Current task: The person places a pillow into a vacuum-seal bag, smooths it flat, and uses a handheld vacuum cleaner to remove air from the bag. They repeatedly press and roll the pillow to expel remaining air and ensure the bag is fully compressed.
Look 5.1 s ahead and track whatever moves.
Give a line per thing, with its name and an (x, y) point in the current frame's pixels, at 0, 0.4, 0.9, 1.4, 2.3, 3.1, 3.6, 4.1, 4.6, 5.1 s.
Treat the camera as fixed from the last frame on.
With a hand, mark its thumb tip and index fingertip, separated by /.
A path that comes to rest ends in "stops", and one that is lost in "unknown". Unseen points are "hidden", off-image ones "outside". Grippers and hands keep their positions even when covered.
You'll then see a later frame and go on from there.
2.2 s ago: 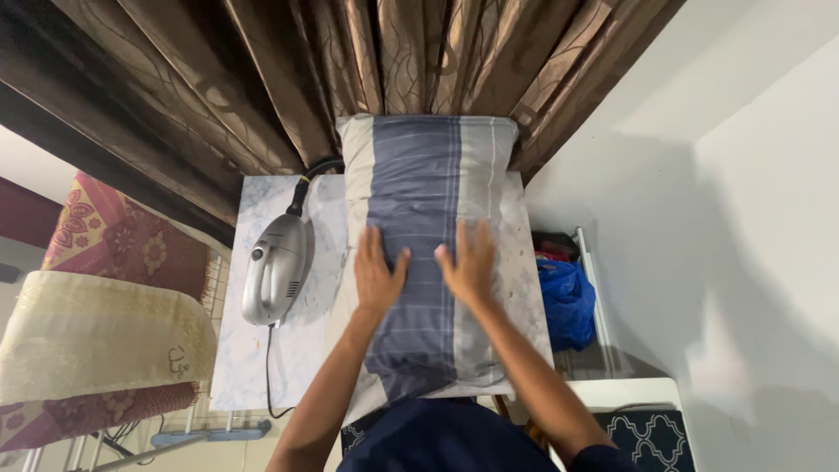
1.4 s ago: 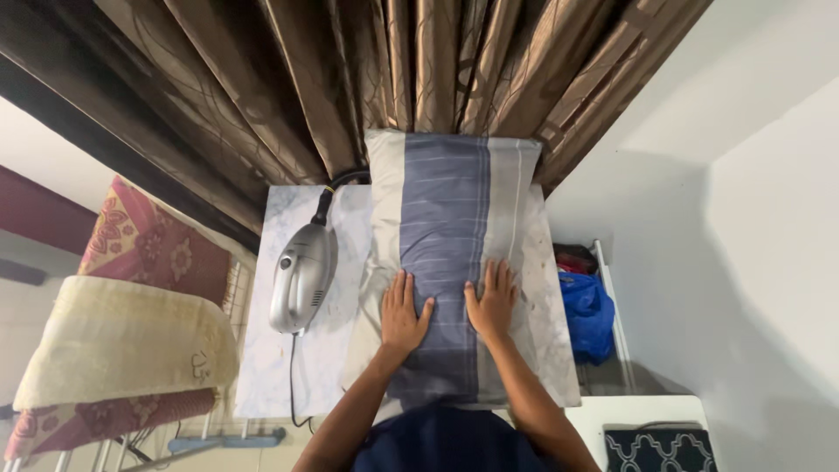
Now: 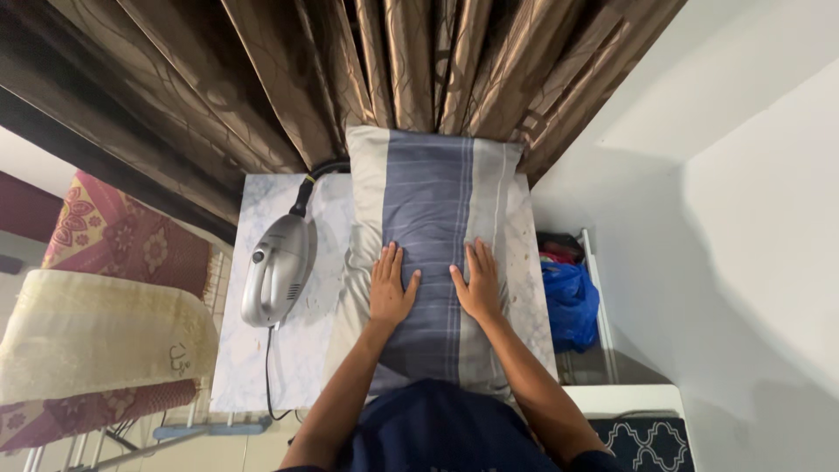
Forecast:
blue and grey striped pillow: (429, 260) (425, 257) (431, 258) (421, 247) (431, 260) (423, 286) (426, 252) (428, 247) (426, 248) (430, 257)
left hand: (417, 272)/(398, 248) (417, 267)/(398, 243) (426, 250)/(403, 223) (406, 195)/(380, 169) (424, 244)/(399, 219) (374, 269)/(357, 272) (373, 246)/(326, 236) (411, 205)/(375, 178) (416, 196)/(386, 170) (422, 209)/(399, 182)
right hand: (452, 268)/(469, 244) (451, 264)/(467, 238) (437, 239)/(459, 211) (444, 185)/(467, 160) (440, 225)/(459, 198) (475, 269)/(483, 268) (480, 248)/(513, 235) (474, 189)/(506, 162) (458, 182)/(483, 159) (457, 205)/(478, 182)

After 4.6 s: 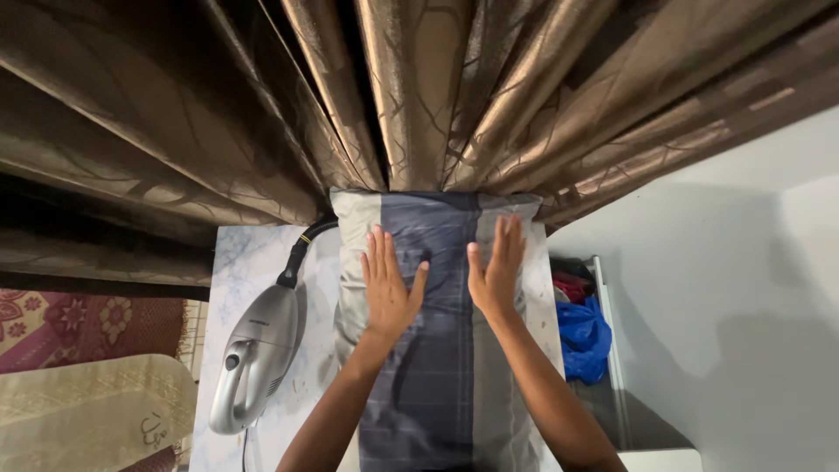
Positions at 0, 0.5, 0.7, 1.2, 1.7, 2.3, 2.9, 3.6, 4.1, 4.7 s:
blue and grey striped pillow: (435, 328) (440, 336) (441, 340) (436, 351) (432, 365) (437, 350) (445, 357) (442, 334) (436, 311) (436, 320)
left hand: (423, 270)/(388, 239) (431, 287)/(403, 253) (438, 327)/(408, 288) (443, 352)/(414, 314) (429, 399)/(406, 366) (379, 344)/(338, 332) (376, 393)/(370, 382) (423, 295)/(388, 267) (431, 229)/(405, 198) (447, 292)/(437, 255)
right hand: (471, 249)/(500, 221) (470, 273)/(493, 243) (449, 304)/(474, 268) (448, 333)/(467, 300) (460, 388)/(482, 352) (484, 332)/(525, 312) (520, 358)/(527, 338) (477, 276)/(518, 244) (445, 216)/(482, 190) (446, 277)/(460, 238)

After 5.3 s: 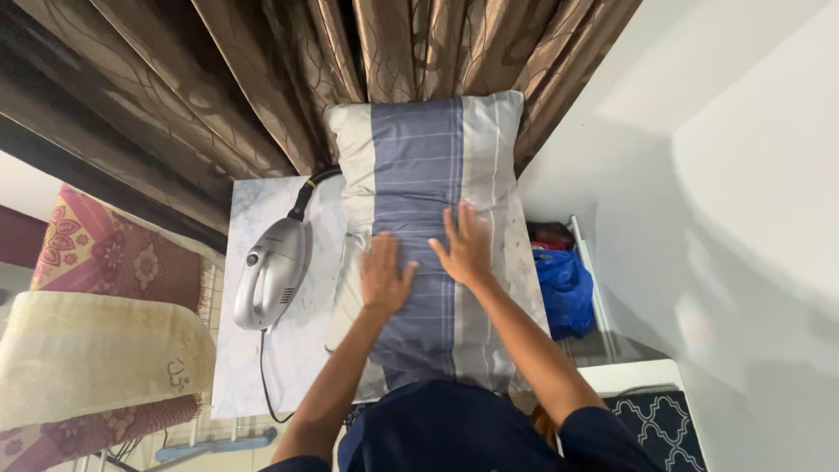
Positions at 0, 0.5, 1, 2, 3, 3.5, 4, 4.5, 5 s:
blue and grey striped pillow: (425, 244) (425, 250) (422, 257) (427, 247) (425, 249) (425, 260) (430, 266) stops
left hand: (412, 266)/(391, 240) (430, 297)/(412, 270) (413, 321)/(387, 294) (432, 246)/(405, 218) (425, 216)/(414, 183) (388, 248)/(358, 234) (401, 273)/(369, 250) (399, 269)/(373, 246) (383, 248)/(347, 231)
right hand: (430, 241)/(448, 208) (437, 279)/(458, 247) (454, 304)/(478, 274) (445, 220)/(472, 192) (437, 215)/(453, 178) (461, 233)/(485, 210) (456, 271)/(477, 243) (439, 260)/(460, 230) (481, 234)/(507, 212)

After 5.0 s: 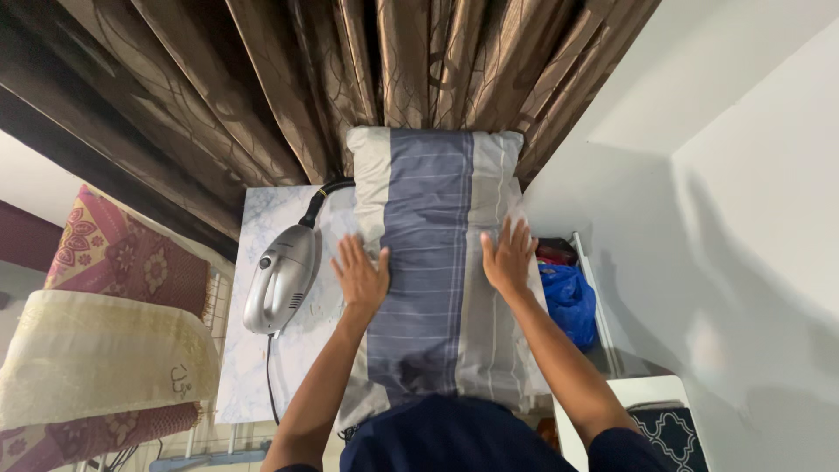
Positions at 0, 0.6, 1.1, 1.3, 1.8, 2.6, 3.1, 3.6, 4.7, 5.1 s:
blue and grey striped pillow: (434, 265) (430, 249) (431, 250) (431, 239) (431, 254) (433, 268) (425, 267) (424, 265) (419, 264) (425, 257)
left hand: (387, 249)/(351, 232) (425, 254)/(403, 228) (431, 219)/(404, 196) (431, 197)/(404, 171) (432, 236)/(429, 209) (385, 269)/(356, 248) (425, 299)/(404, 270) (438, 309)/(412, 268) (437, 308)/(411, 265) (427, 303)/(405, 262)
right hand: (482, 237)/(508, 216) (448, 248)/(467, 225) (442, 209)/(466, 182) (449, 190)/(472, 164) (439, 227)/(450, 196) (486, 260)/(514, 238) (436, 290)/(460, 258) (442, 283)/(463, 252) stops

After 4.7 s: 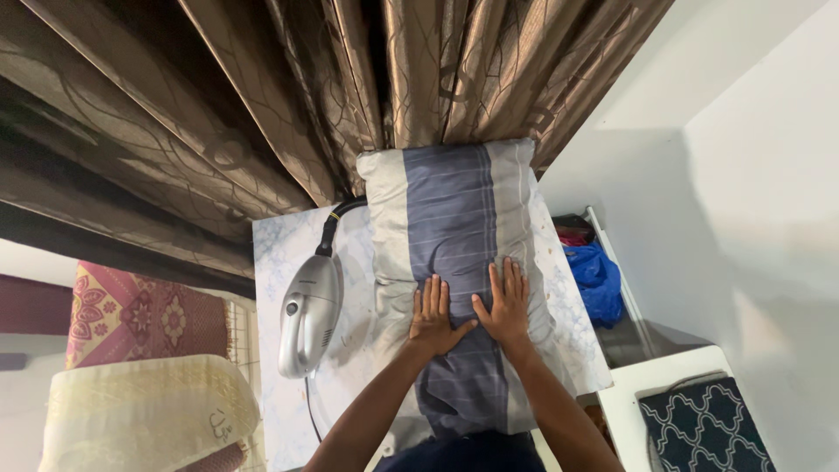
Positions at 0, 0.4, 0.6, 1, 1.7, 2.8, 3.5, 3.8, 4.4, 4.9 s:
left hand: (477, 322)/(442, 280) (467, 320)/(438, 281) (469, 320)/(440, 282) (470, 318)/(440, 282) (409, 320)/(381, 295) (465, 295)/(435, 264) (445, 246)/(413, 232) (435, 208)/(399, 184) (435, 194)/(405, 171) (430, 235)/(403, 214)
right hand: (475, 295)/(495, 262) (475, 297)/(495, 261) (477, 297)/(494, 261) (476, 297)/(492, 260) (495, 287)/(525, 259) (473, 282)/(495, 249) (472, 234)/(489, 211) (528, 180)/(543, 157) (472, 181)/(488, 158) (464, 229)/(479, 201)

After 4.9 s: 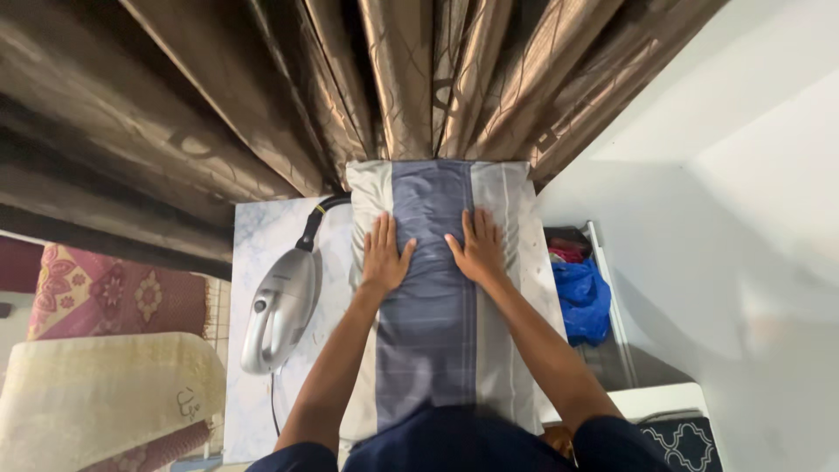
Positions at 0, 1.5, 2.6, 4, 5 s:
blue and grey striped pillow: (438, 288) (442, 281) (444, 288) (455, 298) (454, 283)
left hand: (413, 242)/(389, 217) (408, 229)/(377, 205) (447, 306)/(418, 275) (448, 329)/(425, 295) (452, 264)/(425, 236)
right hand: (449, 239)/(467, 211) (481, 205)/(508, 188) (453, 284)/(473, 253) (470, 306)/(482, 269) (453, 245)/(474, 212)

